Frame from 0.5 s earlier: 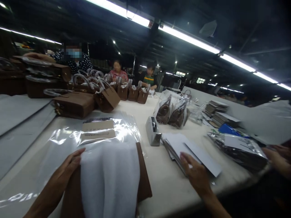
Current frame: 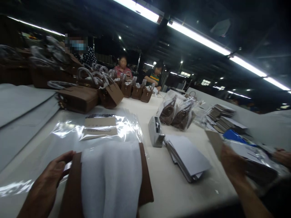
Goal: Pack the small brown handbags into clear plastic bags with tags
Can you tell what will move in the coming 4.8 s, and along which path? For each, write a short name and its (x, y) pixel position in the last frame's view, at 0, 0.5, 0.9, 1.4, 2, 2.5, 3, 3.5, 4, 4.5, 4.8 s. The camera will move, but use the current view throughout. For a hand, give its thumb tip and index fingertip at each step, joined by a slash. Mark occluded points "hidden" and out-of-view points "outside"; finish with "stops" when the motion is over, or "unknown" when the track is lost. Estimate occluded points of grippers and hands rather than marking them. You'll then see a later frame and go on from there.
brown handbag wrapped in white sheet: hidden (109, 195) (112, 188) (107, 176) hidden hidden (99, 158) stops
white cardboard sheet: (218, 148) (118, 178) (123, 176) (123, 170) (122, 158) (121, 160) stops
clear plastic bag with beige tag: (98, 130) (98, 130) (98, 130) (98, 130) (101, 133) (103, 131) (107, 132) (107, 131) (107, 131) (105, 129) (106, 125)
right hand: (221, 150)/(219, 147) outside/(99, 210) (119, 208)/(120, 183) unknown

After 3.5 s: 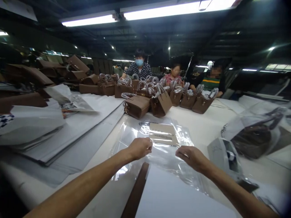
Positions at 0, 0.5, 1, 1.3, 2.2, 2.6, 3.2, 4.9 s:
clear plastic bag with beige tag: (159, 145) (159, 144) (158, 142) (159, 137) (174, 145) (175, 147) (171, 151) (181, 146)
left hand: (151, 151)/(150, 153) (151, 157)/(148, 156) (154, 149)/(151, 147) (158, 141)/(156, 142) (162, 142)/(161, 142) (162, 145)/(159, 145) (148, 145)/(148, 144) (140, 157)/(148, 149)
right hand: (176, 153)/(177, 157) (172, 152)/(177, 157) (177, 157)/(171, 153) (166, 162)/(160, 154) (178, 154)/(174, 142) (190, 172)/(184, 161) (213, 175)/(212, 167) outside/(236, 210)

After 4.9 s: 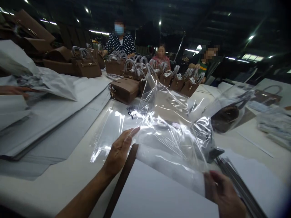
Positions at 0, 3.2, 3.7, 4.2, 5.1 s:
white cardboard sheet: (159, 197) (159, 197) (159, 197) (144, 205) (164, 200)
clear plastic bag with beige tag: (170, 127) hidden (163, 150) (164, 146) (167, 142)

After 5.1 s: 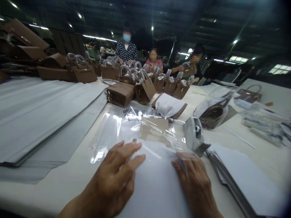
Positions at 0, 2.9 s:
brown handbag wrapped in white sheet: (157, 173) (166, 151)
white cardboard sheet: (155, 179) (168, 132)
clear plastic bag with beige tag: (157, 136) (166, 150)
left hand: (135, 173)/(148, 163) (133, 146)/(134, 155)
right hand: (176, 163)/(177, 153) (193, 172)/(190, 164)

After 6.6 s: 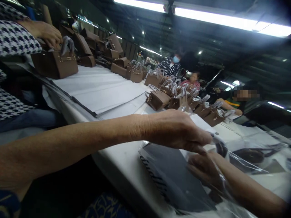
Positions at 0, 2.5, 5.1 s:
brown handbag wrapped in white sheet: (191, 167) hidden outside
clear plastic bag with beige tag: (191, 170) hidden outside
clear plastic bag with black logo: (164, 124) (164, 124) (177, 140)
left hand: (203, 155)/(190, 148) (160, 150)/(164, 142) (182, 151)/(186, 151)
right hand: (188, 168)/(199, 178) (230, 148)/(226, 147) (163, 148)/(162, 142)

